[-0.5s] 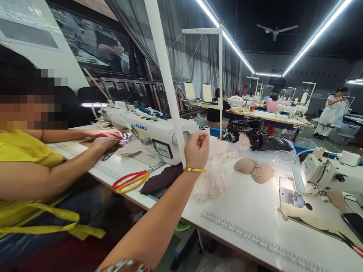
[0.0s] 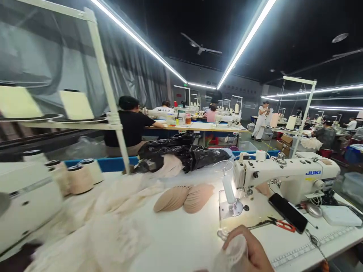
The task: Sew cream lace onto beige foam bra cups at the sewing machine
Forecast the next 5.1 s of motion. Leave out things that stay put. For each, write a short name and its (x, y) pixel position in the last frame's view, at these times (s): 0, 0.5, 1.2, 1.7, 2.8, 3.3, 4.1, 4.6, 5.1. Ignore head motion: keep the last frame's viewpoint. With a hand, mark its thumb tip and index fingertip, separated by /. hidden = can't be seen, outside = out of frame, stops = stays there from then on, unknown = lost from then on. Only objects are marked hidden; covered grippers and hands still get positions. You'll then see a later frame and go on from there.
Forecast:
cream lace piece: (233, 255) outside outside (216, 254) outside (222, 251) (215, 251) (211, 252) (204, 259)
orange thread snips: (282, 224) (266, 230) (236, 243) hidden (273, 219) stops
right hand: (225, 253)/(220, 255) (272, 217)/(268, 221) (236, 247)/(235, 245) (266, 226)/(265, 219) (224, 250)/(226, 248) (226, 240)/(231, 243) (221, 224)/(223, 235) (220, 227)/(223, 237) (223, 230)/(227, 242)

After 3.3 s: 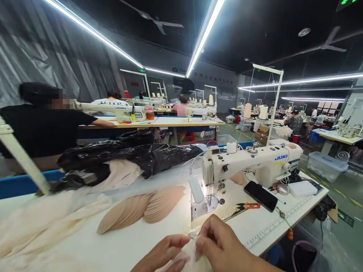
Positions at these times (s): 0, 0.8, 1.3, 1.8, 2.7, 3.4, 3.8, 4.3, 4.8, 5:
cream lace piece: (190, 257) (184, 257) (179, 260) (172, 270) outside (194, 264) (178, 223) (186, 220) (181, 217) (177, 216)
beige foam bra cup: hidden hidden (167, 199) (172, 204) (163, 196) (184, 257) (179, 225) (200, 222) stops
right hand: (194, 244)/(201, 245) (190, 228)/(195, 238) (189, 231)/(196, 239) (194, 233)/(201, 242) (195, 228)/(199, 236) (189, 253)/(195, 254) (199, 226)/(195, 233) (218, 219)/(206, 228) stops

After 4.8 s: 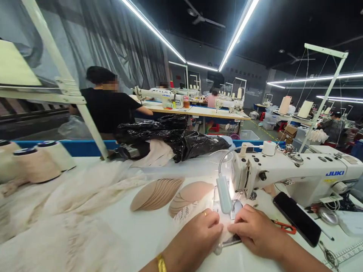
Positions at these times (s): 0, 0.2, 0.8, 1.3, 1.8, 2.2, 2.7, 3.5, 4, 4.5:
cream lace piece: (204, 212) (201, 210) (203, 215) (202, 213) (208, 204) (206, 203) (205, 202) (205, 211) outside outside
beige foam bra cup: (222, 227) (224, 225) (223, 227) (224, 226) (227, 225) (227, 225) (229, 226) (226, 223) outside outside
left hand: (212, 230)/(213, 242) (216, 229)/(217, 243) (224, 236)/(222, 244) (226, 231)/(220, 244) (233, 216)/(229, 223) (233, 214)/(231, 218) (233, 218)/(227, 222) (225, 258)/(234, 244) outside outside/(208, 265)
right hand: (242, 230)/(230, 235) (241, 229)/(230, 234) (244, 231)/(230, 236) (245, 231)/(231, 238) (244, 224)/(232, 228) (244, 223)/(234, 228) (244, 223)/(235, 230) (230, 228)/(231, 214) outside/(226, 260) outside/(241, 241)

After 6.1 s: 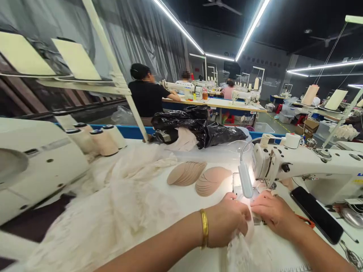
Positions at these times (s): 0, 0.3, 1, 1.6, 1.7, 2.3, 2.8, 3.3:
cream lace piece: (245, 242) (253, 244) (257, 244) (253, 231) (253, 230) (252, 222) (251, 217) (246, 203)
beige foam bra cup: (248, 215) (252, 221) (254, 219) (254, 210) (253, 210) (251, 208) (251, 205) hidden
left hand: (232, 232)/(239, 242) (234, 228)/(243, 240) (236, 228)/(245, 238) (244, 221)/(248, 226) (241, 222)/(245, 227) unknown
right hand: (261, 209)/(251, 219) (262, 206)/(253, 211) (265, 205)/(254, 208) (266, 205)/(255, 206) (265, 206)/(255, 212) (270, 202)/(260, 201) (269, 197)/(261, 196) (251, 213)/(245, 208)

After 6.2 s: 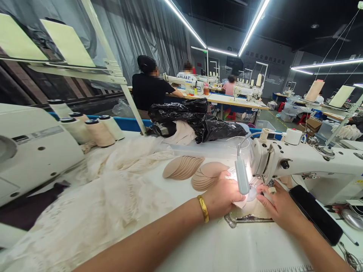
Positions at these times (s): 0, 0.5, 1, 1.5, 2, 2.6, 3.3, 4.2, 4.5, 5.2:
cream lace piece: (241, 198) (244, 200) (244, 201) (245, 202) (245, 201) (240, 187) (237, 182) (238, 179) (234, 187) (237, 177)
beige foam bra cup: (241, 198) (244, 200) (244, 201) (240, 191) (238, 185) (236, 177) (235, 174) (236, 171) (233, 175) (236, 171)
left hand: (237, 200)/(242, 203) (241, 202)/(241, 205) (240, 204)/(240, 203) (242, 206)/(236, 210) (242, 210)/(236, 217) (244, 198)/(241, 200) (243, 197)/(242, 198) (248, 200)/(241, 190) (238, 232)/(229, 217) (203, 236)/(195, 228)
right hand: (261, 194)/(257, 193) (258, 203)/(259, 210) (261, 201)/(260, 209) (257, 209)/(253, 214) (255, 212)/(250, 215) (257, 204)/(249, 199) (259, 200)/(253, 197) (259, 201)/(255, 198) (260, 202)/(256, 196) (232, 256)/(221, 255)

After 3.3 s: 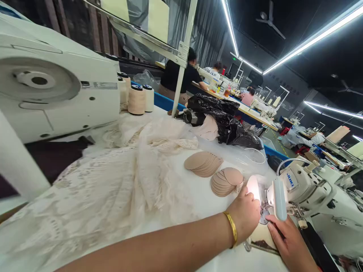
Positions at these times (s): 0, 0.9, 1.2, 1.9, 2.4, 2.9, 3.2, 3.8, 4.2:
cream lace piece: (258, 198) (259, 196) (256, 203) (265, 194) stops
beige foam bra cup: (255, 189) (257, 186) (256, 190) (262, 187) stops
cream lace piece: hidden hidden hidden outside outside outside (229, 253) (229, 259) outside
beige foam bra cup: hidden hidden hidden hidden hidden hidden (215, 168) (214, 167) (244, 245)
left hand: (254, 216)/(252, 217) (259, 222)/(253, 208) (251, 256)/(244, 235) (223, 249)/(213, 236) outside (270, 263)/(242, 255) (213, 174)/(214, 165) (215, 161)/(210, 156) (244, 221)/(239, 226)
right hand: (272, 226)/(266, 219) (271, 226)/(266, 222) (266, 228)/(262, 219) outside outside/(261, 268) (274, 251)/(265, 260) (261, 236)/(253, 248) (258, 238)/(251, 248) (272, 232)/(252, 235)

